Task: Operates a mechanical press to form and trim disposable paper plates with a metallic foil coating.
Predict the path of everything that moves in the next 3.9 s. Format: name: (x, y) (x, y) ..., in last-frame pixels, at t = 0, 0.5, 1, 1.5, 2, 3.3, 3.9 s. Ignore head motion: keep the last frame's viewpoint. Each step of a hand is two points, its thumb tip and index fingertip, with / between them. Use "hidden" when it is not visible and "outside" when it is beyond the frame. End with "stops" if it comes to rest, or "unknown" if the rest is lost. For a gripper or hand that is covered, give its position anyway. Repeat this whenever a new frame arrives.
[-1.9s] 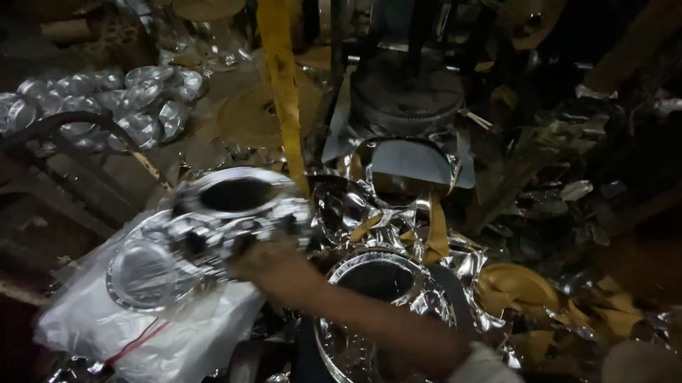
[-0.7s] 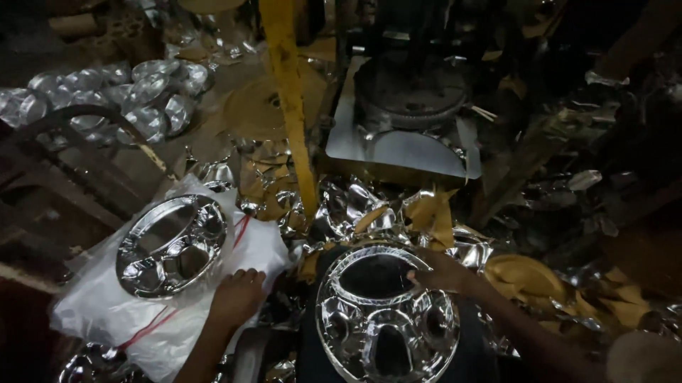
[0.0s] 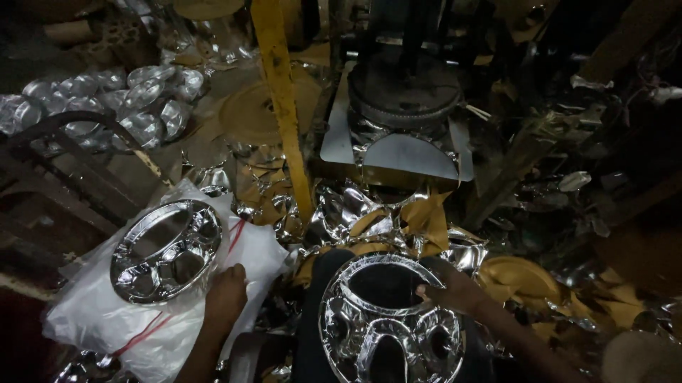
clear plastic bag: (256, 259) (253, 256) (288, 257) (370, 275) (320, 251) (351, 206) (364, 239)
foil compartment plate: hidden hidden hidden (403, 109) (393, 136) hidden hidden
left hand: (249, 283)/(239, 278) (247, 269)/(237, 267) (327, 267)/(325, 266) (307, 259)/(312, 256) (332, 277)/(336, 257) (290, 218)/(288, 206) (325, 253)/(327, 267)
right hand: (418, 288)/(428, 260) (417, 286)/(422, 262) (366, 293)/(371, 284) (439, 231)/(440, 232) (384, 187)/(385, 167) (417, 211)/(415, 194) (413, 261)/(406, 269)

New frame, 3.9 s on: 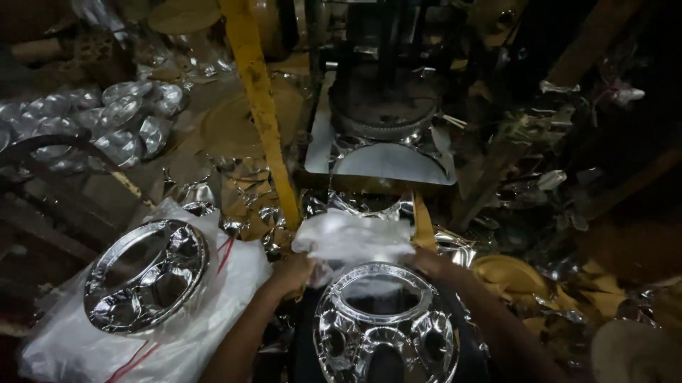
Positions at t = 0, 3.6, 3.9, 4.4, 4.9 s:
stack of foil compartment plates: (386, 332) hidden hidden (503, 338) (396, 334)
clear plastic bag: (354, 243) (361, 310) (355, 305) (484, 292) (380, 316)
left hand: (315, 257)/(318, 271) (369, 348)/(370, 345) (399, 297)/(399, 293) (371, 322)/(369, 310) (278, 340)/(281, 343)
right hand: (402, 261)/(396, 270) (216, 304)/(189, 264) (421, 371)/(401, 313) (519, 253)/(508, 222) (465, 301)/(454, 282)

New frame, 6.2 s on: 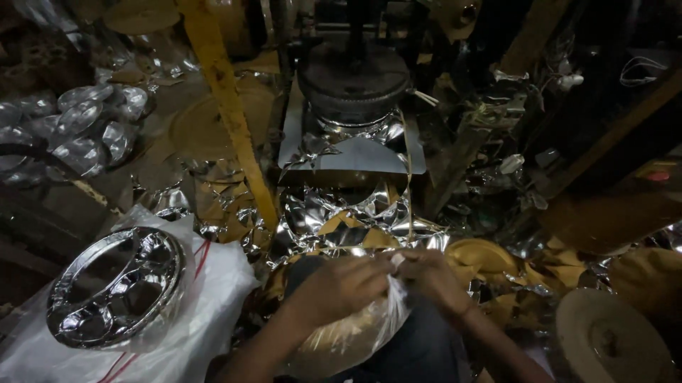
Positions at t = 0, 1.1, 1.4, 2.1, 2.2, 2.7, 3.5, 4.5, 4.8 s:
stack of foil compartment plates: (352, 324) hidden hidden (325, 309) (337, 307) (384, 326) (364, 360) (366, 355) (343, 352)
clear plastic bag: (362, 319) hidden hidden (325, 309) (337, 307) (377, 327) (364, 360) (361, 355) (343, 349)
foil compartment plate: hidden (354, 141) (320, 191) (112, 284) stops
right hand: (401, 268)/(390, 262) (363, 175)/(360, 164) (299, 229)/(301, 222) (301, 337)/(271, 310) (354, 319)/(333, 295) (389, 321)/(386, 306) (381, 327)/(366, 302) (375, 335)/(374, 325) (368, 322)/(375, 314)

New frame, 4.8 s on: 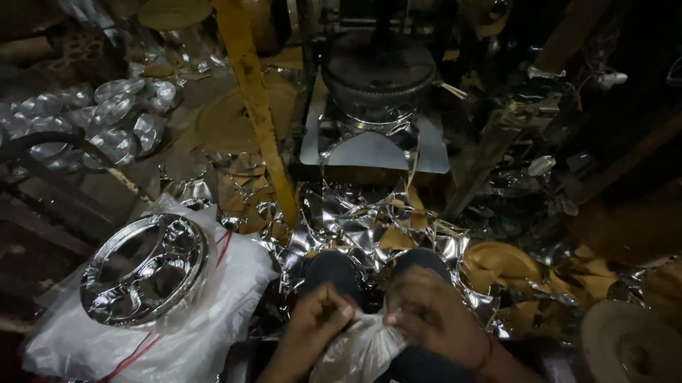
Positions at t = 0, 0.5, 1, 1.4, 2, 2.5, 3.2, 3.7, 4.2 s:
stack of foil compartment plates: (362, 349) (355, 310) (373, 316) (353, 326) outside (37, 139) hidden hidden hidden
clear plastic bag: (362, 346) (355, 310) (373, 316) (353, 326) outside (37, 139) hidden hidden hidden
foil compartment plate: hidden (374, 117) (373, 177) (373, 234) (373, 234) (286, 264) (126, 261) (126, 262) hidden
left hand: (353, 321)/(352, 316) (304, 309)/(299, 288) (318, 308)/(320, 287) (292, 312)/(296, 285) (141, 200)/(134, 191) (224, 285)/(200, 261) (130, 299)/(75, 306) (129, 296)/(54, 308) (127, 304)/(72, 304)
right hand: (388, 320)/(396, 313) (366, 184)/(367, 164) (412, 217)/(396, 205) (418, 274)/(407, 256) (417, 268)/(403, 253) (369, 315)/(350, 302) (434, 294)/(405, 264) (420, 291)/(409, 265) (410, 292)/(408, 261)

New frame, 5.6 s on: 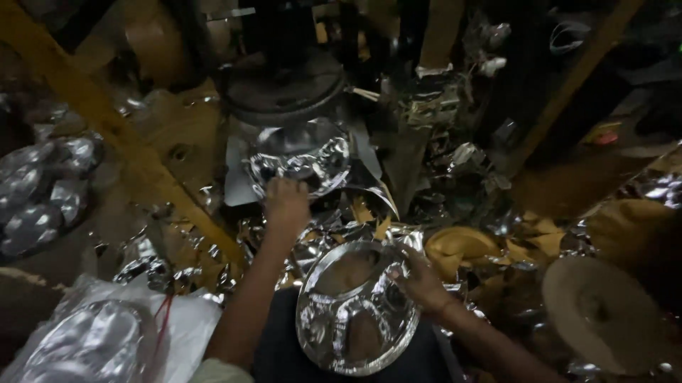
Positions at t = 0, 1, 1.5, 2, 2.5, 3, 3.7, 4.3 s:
small stack of foil plates: (358, 306) (330, 305) (334, 323) (318, 337) (319, 344) (316, 339) (324, 342) (321, 330)
foil compartment plate: (299, 162) (329, 294) hidden hidden hidden hidden hidden hidden
left hand: (302, 208)/(299, 187) outside outside unknown
right hand: (387, 272)/(397, 243) (379, 297)/(377, 263) (383, 315)/(389, 269) (360, 331)/(366, 270) (356, 334)/(358, 269) (363, 331)/(365, 270) (355, 318)/(356, 269) (290, 206)/(277, 173)

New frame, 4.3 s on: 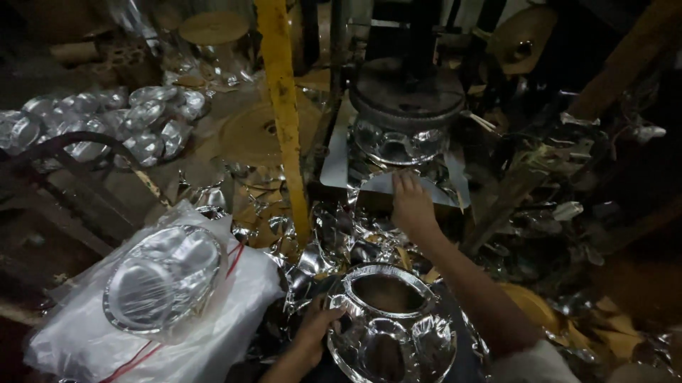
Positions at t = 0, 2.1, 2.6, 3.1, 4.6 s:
small stack of foil plates: (391, 328) (384, 343) (387, 339) (383, 341) (384, 332)
foil compartment plate: (400, 141) (388, 338) hidden hidden hidden
right hand: (396, 206)/(397, 173) (438, 312)/(441, 294) (439, 309)/(443, 293) (436, 309)/(440, 292) (406, 194)/(402, 167)

